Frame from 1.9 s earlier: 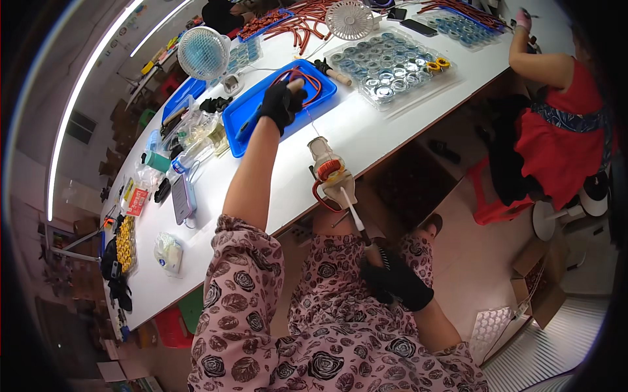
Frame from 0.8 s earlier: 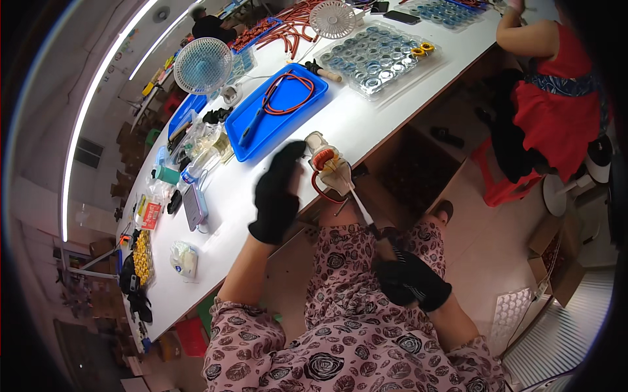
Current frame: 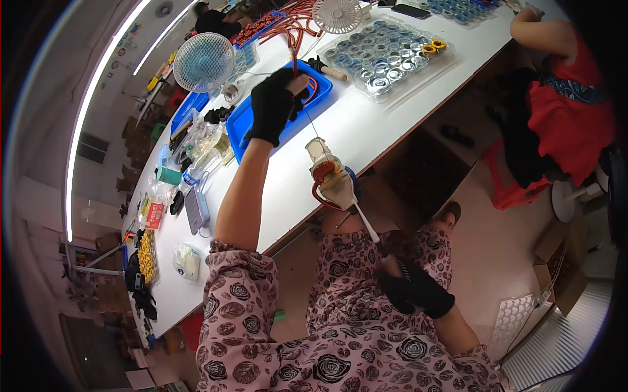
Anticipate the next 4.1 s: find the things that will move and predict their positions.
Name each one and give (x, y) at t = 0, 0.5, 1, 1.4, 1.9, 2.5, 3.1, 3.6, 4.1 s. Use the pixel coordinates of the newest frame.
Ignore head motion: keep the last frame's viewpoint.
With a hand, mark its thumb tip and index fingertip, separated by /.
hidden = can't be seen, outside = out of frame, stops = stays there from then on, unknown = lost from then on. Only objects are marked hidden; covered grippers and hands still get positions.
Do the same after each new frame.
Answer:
hook tool with wooden handle and white shaft: (380, 247) (348, 224) (350, 207) (348, 214) (414, 303) (456, 267) (386, 236) (352, 227) (349, 209)
red coiled copper wire: (295, 64) (302, 121) (299, 122) (290, 135) (402, 254) (427, 193) (290, 43) (292, 118) (291, 124)
left hand: (308, 84)/(307, 79) (308, 131)/(308, 133) (309, 133)/(306, 132) (325, 163)/(328, 154) (325, 162)/(328, 151) (347, 205)/(371, 184) (298, 58)/(298, 59) (302, 122)/(300, 129) (300, 132)/(300, 136)
right hand: (385, 281)/(384, 277) (349, 260)/(350, 260) (350, 240)/(351, 242) (353, 252)/(352, 252) (417, 333)/(414, 328) (443, 295)/(460, 276) (391, 268)/(391, 265) (353, 261)/(358, 263) (355, 244)/(357, 247)

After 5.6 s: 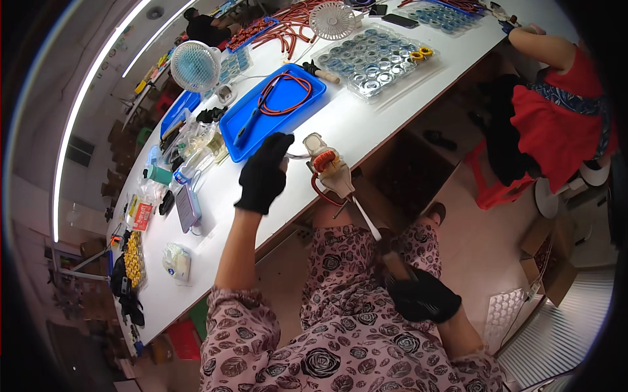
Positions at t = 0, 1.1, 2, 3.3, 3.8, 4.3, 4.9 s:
hook tool with wooden handle and white shaft: (382, 244) (351, 206) (347, 196) (399, 199) (347, 194) (403, 254) (418, 212)
red coiled copper wire: (292, 156) (293, 92) (294, 116) (331, 92) (302, 118) (391, 190) (342, 61)
left hand: (288, 157)/(299, 140) (303, 101)/(303, 105) (299, 127)/(300, 132) (318, 102)/(319, 94) (309, 136)/(309, 131) (346, 209)/(368, 191) (323, 100)/(327, 87)
right hand: (397, 285)/(393, 284) (357, 243)/(355, 242) (353, 233)/(354, 237) (389, 249)/(395, 235) (354, 228)/(352, 226) (415, 297)/(411, 290) (408, 252)/(415, 245)

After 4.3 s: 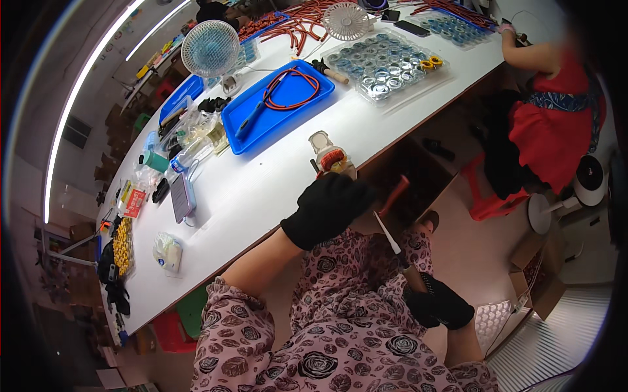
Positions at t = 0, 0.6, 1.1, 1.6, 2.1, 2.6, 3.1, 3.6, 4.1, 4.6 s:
hook tool with wooden handle and white shaft: (402, 259) (419, 218) (350, 192) (411, 277) (358, 209) (363, 212) (437, 232) (349, 184) (362, 201) (437, 234)
red coiled copper wire: (394, 194) (360, 61) (308, 98) (390, 237) (318, 99) (330, 121) (337, 111) (325, 106) (327, 116) (387, 166)
left hand: (349, 210)/(372, 194) (337, 98)/(342, 85) (313, 124)/(314, 120) (348, 208)/(376, 190) (318, 117)/(317, 114) (314, 134)/(308, 112) (319, 132)/(318, 113) (322, 121)/(324, 117) (320, 127)/(313, 113) (347, 172)/(355, 148)
right hand: (412, 301)/(407, 295) (407, 257)/(413, 251) (358, 229)/(356, 231) (410, 305)/(414, 290) (359, 240)/(361, 238) (378, 251)/(376, 251) (408, 263)/(416, 249) (358, 215)/(361, 218) (379, 236)/(380, 237) (414, 268)/(424, 246)

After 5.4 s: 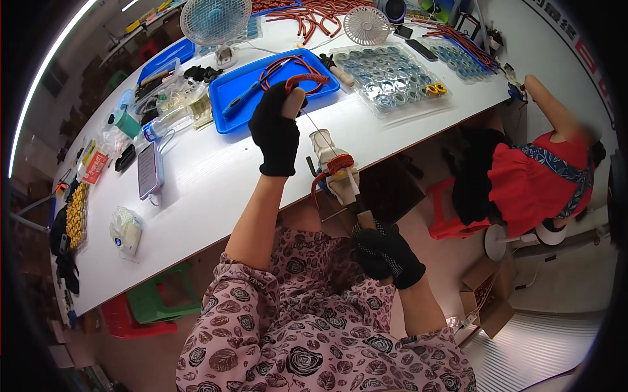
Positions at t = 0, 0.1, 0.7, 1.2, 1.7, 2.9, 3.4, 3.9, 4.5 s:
hook tool with wooden handle and white shaft: (360, 204) (361, 205) (358, 206) (439, 259) (353, 196) (408, 303) (368, 213) (399, 289) (440, 228)
red coiled copper wire: (306, 77) (315, 85) (335, 101) (397, 228) (333, 96) (399, 254) (325, 87) (396, 252) (383, 169)
left hand: (301, 93)/(296, 86) (302, 92)/(295, 83) (330, 123)/(330, 113) (343, 182)/(362, 168) (331, 112)/(334, 109) (355, 215)/(371, 202) (319, 93)/(323, 95) (319, 176)/(324, 152) (341, 168)/(345, 150)
right hand: (362, 234)/(364, 237) (363, 238)/(366, 241) (363, 239)/(365, 242) (405, 283)/(415, 271) (355, 222)/(356, 223) (405, 318)/(406, 317) (368, 240)/(367, 241) (396, 299)/(391, 306) (405, 256)/(410, 244)

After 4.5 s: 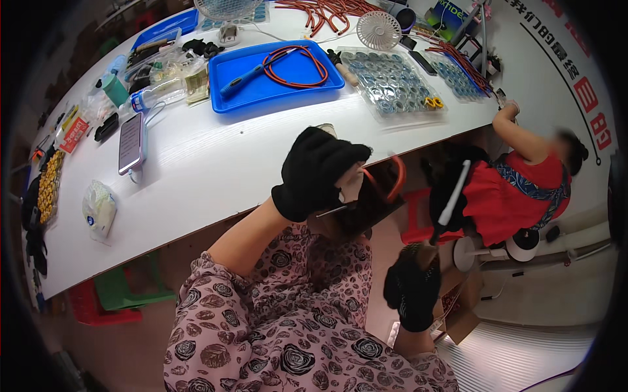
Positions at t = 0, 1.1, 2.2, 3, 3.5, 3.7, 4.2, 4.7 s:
hook tool with wooden handle and white shaft: (437, 233) (366, 205) (374, 217) (417, 274) (372, 212) (366, 193) (418, 284) (425, 257)
red coiled copper wire: (396, 171) (345, 87) (317, 77) (425, 213) (331, 88) (342, 94) (423, 208) (326, 91)
left hand: (354, 165)/(362, 148) (333, 95)/(337, 99) (334, 92)/(336, 92) (356, 207)/(373, 193) (340, 105)/(341, 103) (346, 114)/(347, 111) (361, 221)/(378, 207) (311, 112)/(313, 103)
right hand: (402, 257)/(405, 246) (362, 232)/(362, 230) (372, 246)/(372, 242) (404, 293)/(412, 284) (368, 238)/(368, 236) (365, 222)/(365, 220) (403, 303)/(405, 300) (410, 272)/(410, 273)

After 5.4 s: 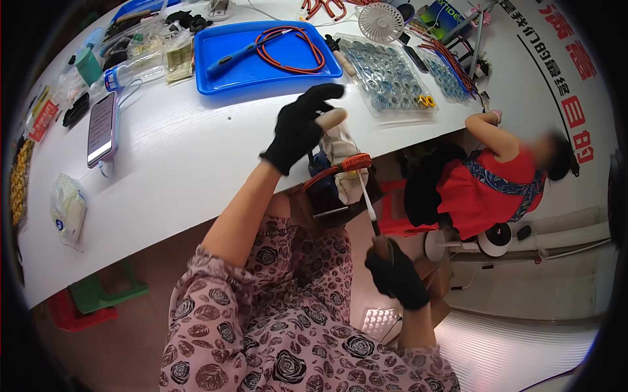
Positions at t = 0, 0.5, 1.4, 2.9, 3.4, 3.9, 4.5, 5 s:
hook tool with wooden handle and white shaft: (377, 227) (495, 273) (381, 266) (380, 205) (420, 302) (379, 160) (360, 184) (368, 253)
red coiled copper wire: (375, 175) (390, 237) (376, 207) (368, 92) (422, 301) (391, 257) (346, 196) (343, 217)
left hand: (344, 117)/(341, 95) (354, 205)/(371, 189) (340, 149)/(343, 122) (363, 114)/(364, 109) (359, 223)/(376, 202) (327, 213)/(334, 203) (350, 208)/(353, 194) (350, 232)/(353, 217)
right hand: (372, 261)/(372, 256) (471, 283)/(450, 282) (379, 281)/(378, 279) (376, 235)/(379, 232) (411, 323)/(406, 319) (359, 187)/(369, 176) (355, 220)/(353, 206) (373, 284)/(362, 275)

